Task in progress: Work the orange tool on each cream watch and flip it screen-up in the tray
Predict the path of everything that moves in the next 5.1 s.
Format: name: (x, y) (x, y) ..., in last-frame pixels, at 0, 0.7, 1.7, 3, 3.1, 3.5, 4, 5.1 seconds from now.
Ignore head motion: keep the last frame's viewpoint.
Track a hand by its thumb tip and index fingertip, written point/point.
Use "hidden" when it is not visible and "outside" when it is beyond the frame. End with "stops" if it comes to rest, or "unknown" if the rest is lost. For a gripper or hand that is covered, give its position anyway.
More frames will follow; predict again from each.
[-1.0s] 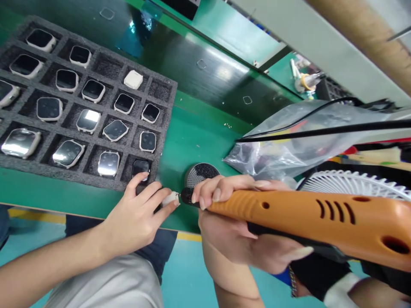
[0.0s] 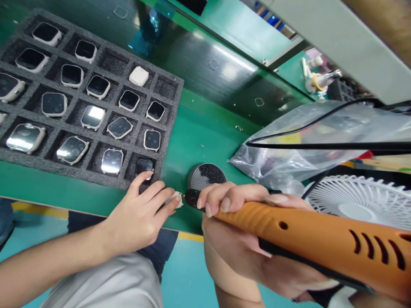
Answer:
orange electric screwdriver: (318, 240) (312, 239) (290, 239) (327, 202) (359, 223) (339, 246) (312, 231) (345, 204)
left hand: (168, 209)/(180, 199) (168, 209)/(179, 198) (166, 207)/(178, 199) (166, 211)/(180, 201) (166, 213)/(180, 204) (166, 214)/(179, 205) (166, 214)/(180, 204) (158, 211)/(181, 203)
right hand: (357, 285)/(279, 201) (337, 273)/(276, 203) (290, 264)/(245, 201) (331, 221)/(290, 180) (375, 251)/(307, 190) (361, 280)/(281, 205) (329, 264)/(265, 199) (331, 214)/(291, 178)

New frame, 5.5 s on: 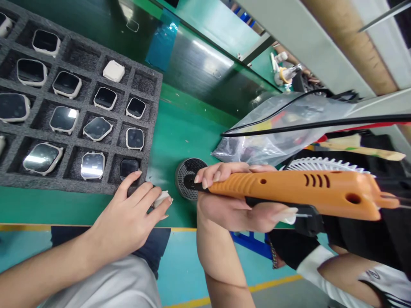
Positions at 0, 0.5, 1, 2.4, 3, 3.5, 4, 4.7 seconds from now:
orange electric screwdriver: (295, 189) (309, 201) (296, 233) (273, 224) (303, 189) (297, 186) (327, 199) (296, 223)
left hand: (163, 213)/(170, 198) (158, 212)/(171, 200) (153, 212)/(170, 201) (150, 210)/(168, 200) (151, 207)/(170, 203) (156, 210)/(168, 200) (153, 213)/(170, 199) (154, 215)/(169, 200)
right hand: (298, 207)/(256, 170) (324, 228)/(269, 176) (316, 269)/(257, 199) (281, 251)/(233, 194) (293, 199)/(258, 168) (292, 197)/(256, 166) (323, 218)/(276, 173) (361, 271)/(251, 193)

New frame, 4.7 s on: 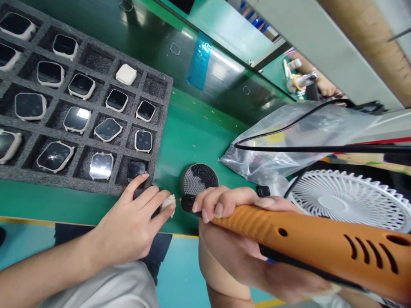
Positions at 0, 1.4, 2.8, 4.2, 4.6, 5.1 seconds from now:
orange electric screwdriver: (318, 244) (336, 244) (318, 204) (398, 271) (351, 269) (330, 265)
cream smartwatch body: (168, 203) hidden hidden (94, 60) stops
cream smartwatch body: (126, 74) (126, 74) (126, 74) (172, 197) (173, 209) (174, 210)
left hand: (158, 219)/(173, 205) (165, 216)/(181, 202) (132, 71)/(121, 52) (164, 211)/(176, 202) (167, 221)/(179, 212) (170, 222)/(179, 212)
right hand: (397, 306)/(266, 206) (335, 280)/(282, 206) (317, 211)/(296, 188) outside/(322, 219) outside/(293, 219) (364, 303)/(281, 221)

